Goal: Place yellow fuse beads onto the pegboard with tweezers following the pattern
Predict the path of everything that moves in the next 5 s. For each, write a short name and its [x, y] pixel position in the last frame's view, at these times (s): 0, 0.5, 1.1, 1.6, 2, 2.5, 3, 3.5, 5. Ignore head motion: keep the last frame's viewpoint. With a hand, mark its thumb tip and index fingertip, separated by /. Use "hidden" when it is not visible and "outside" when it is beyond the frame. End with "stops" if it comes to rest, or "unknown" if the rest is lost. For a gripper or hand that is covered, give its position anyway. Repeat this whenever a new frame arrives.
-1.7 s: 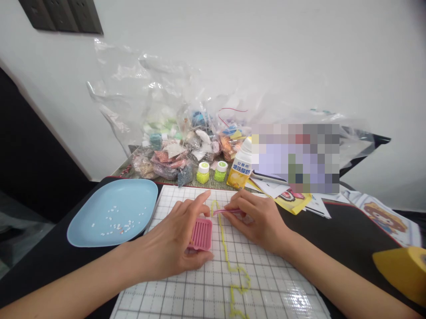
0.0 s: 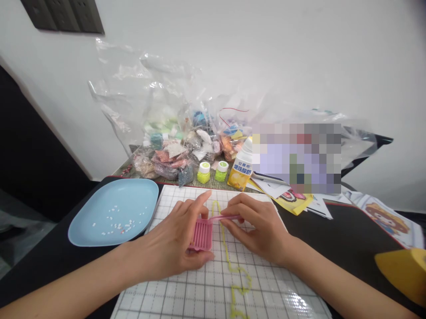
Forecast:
pink tweezers: [224, 218] [208, 234] [208, 235] [228, 208] [228, 209] [230, 212] [229, 212] [228, 211] [206, 234]
right hand: [224, 220]/[223, 217] [218, 234]/[210, 236] [218, 236]/[211, 241] [231, 209]/[225, 208] [228, 209]/[229, 210] [226, 213]/[230, 213] [226, 214]/[229, 213] [226, 213]/[229, 213] [218, 235]/[208, 238]

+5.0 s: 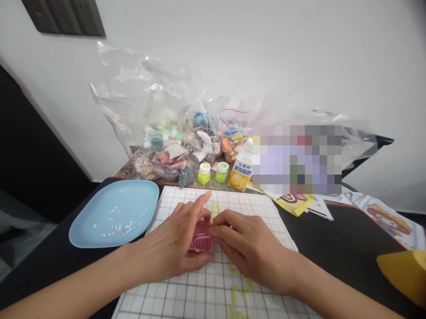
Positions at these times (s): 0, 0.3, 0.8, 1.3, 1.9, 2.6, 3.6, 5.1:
pink tweezers: [207, 236] [212, 228] [207, 235] [206, 235] [231, 211] stops
right hand: [219, 236]/[209, 240] [223, 230]/[210, 230] [218, 236]/[207, 237] [221, 237]/[207, 236] [230, 212]/[230, 212] [227, 216]/[230, 215] [229, 217]/[227, 214] [230, 213]/[229, 212]

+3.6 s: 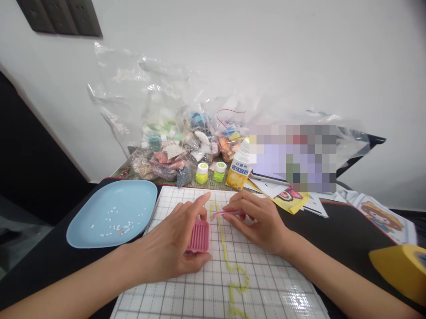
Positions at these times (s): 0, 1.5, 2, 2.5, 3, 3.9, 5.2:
pink tweezers: [226, 213] [226, 211] [227, 215] [227, 215] [227, 215] [227, 214] [208, 221]
left hand: [203, 253]/[212, 196] [199, 250]/[213, 195] [201, 253]/[215, 196] [200, 255]/[212, 199] [202, 253]/[217, 200] [201, 252]/[214, 196] [214, 283]/[203, 194]
right hand: [226, 216]/[225, 212] [227, 212]/[226, 211] [223, 216]/[229, 216] [223, 216]/[229, 216] [223, 216]/[228, 216] [225, 215]/[228, 213] [219, 225]/[210, 222]

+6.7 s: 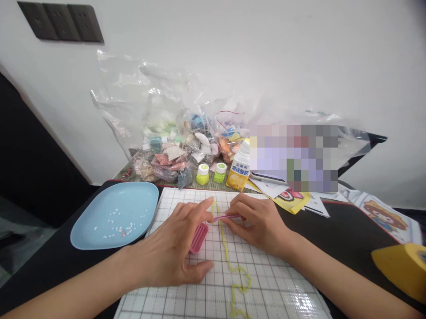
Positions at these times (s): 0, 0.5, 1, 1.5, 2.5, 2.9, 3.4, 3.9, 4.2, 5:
pink tweezers: [227, 217] [227, 216] [224, 214] [220, 216] [207, 222] [221, 214] [228, 217] [227, 217] [228, 217] [213, 219]
left hand: [202, 260]/[214, 201] [205, 260]/[216, 200] [204, 254]/[207, 192] [201, 251]/[203, 192] [201, 255]/[204, 194] [196, 243]/[206, 193] [197, 243]/[208, 196] [200, 249]/[217, 201] [201, 250]/[217, 200] [198, 243]/[205, 194]
right hand: [224, 218]/[230, 217] [225, 218]/[230, 217] [225, 216]/[224, 214] [223, 217]/[220, 215] [219, 224]/[207, 222] [224, 216]/[221, 215] [223, 218]/[232, 218] [223, 219]/[232, 219] [224, 219]/[232, 217] [221, 221]/[211, 218]

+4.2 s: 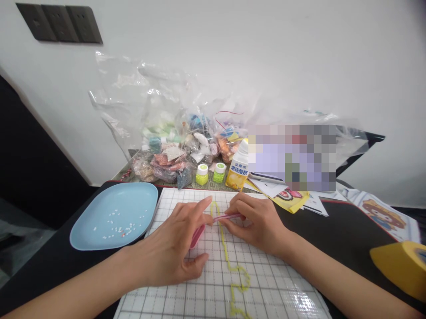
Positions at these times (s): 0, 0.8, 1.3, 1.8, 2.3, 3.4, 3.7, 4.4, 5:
pink tweezers: [227, 217] [212, 219] [208, 222] [209, 222] [224, 217] [225, 219] [226, 218] [224, 212] [219, 223]
left hand: [201, 250]/[216, 200] [197, 243]/[204, 194] [197, 247]/[205, 196] [196, 247]/[204, 195] [193, 238]/[206, 193] [194, 243]/[217, 208] [194, 242]/[211, 199] [197, 230]/[198, 185] [197, 255]/[205, 195]
right hand: [223, 219]/[231, 217] [220, 221]/[210, 218] [217, 222]/[208, 220] [218, 221]/[209, 221] [223, 217]/[228, 217] [223, 219]/[230, 219] [223, 219]/[228, 218] [227, 214]/[225, 211] [222, 225]/[218, 223]

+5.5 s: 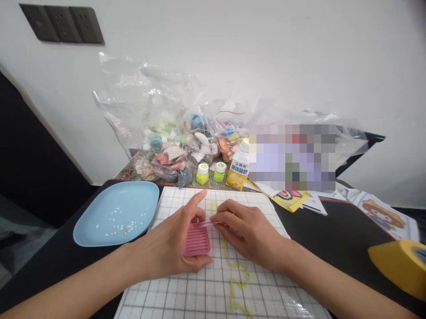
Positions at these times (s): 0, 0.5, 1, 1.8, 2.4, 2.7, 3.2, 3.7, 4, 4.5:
pink tweezers: [211, 224] [216, 216] [225, 218] [226, 217] [211, 222] [208, 220] [207, 220] [223, 215] [227, 217] [226, 219]
left hand: [201, 254]/[205, 192] [198, 251]/[203, 191] [200, 252]/[211, 201] [204, 252]/[212, 197] [199, 245]/[205, 192] [198, 241]/[205, 191] [198, 241]/[205, 191] [202, 248]/[204, 192] [202, 254]/[217, 209] [201, 258]/[220, 214]
right hand: [218, 225]/[212, 223] [226, 217]/[220, 215] [224, 220]/[229, 218] [223, 219]/[229, 218] [217, 223]/[210, 221] [216, 221]/[208, 218] [215, 221]/[208, 220] [225, 216]/[227, 216] [223, 219]/[231, 217] [222, 220]/[228, 219]

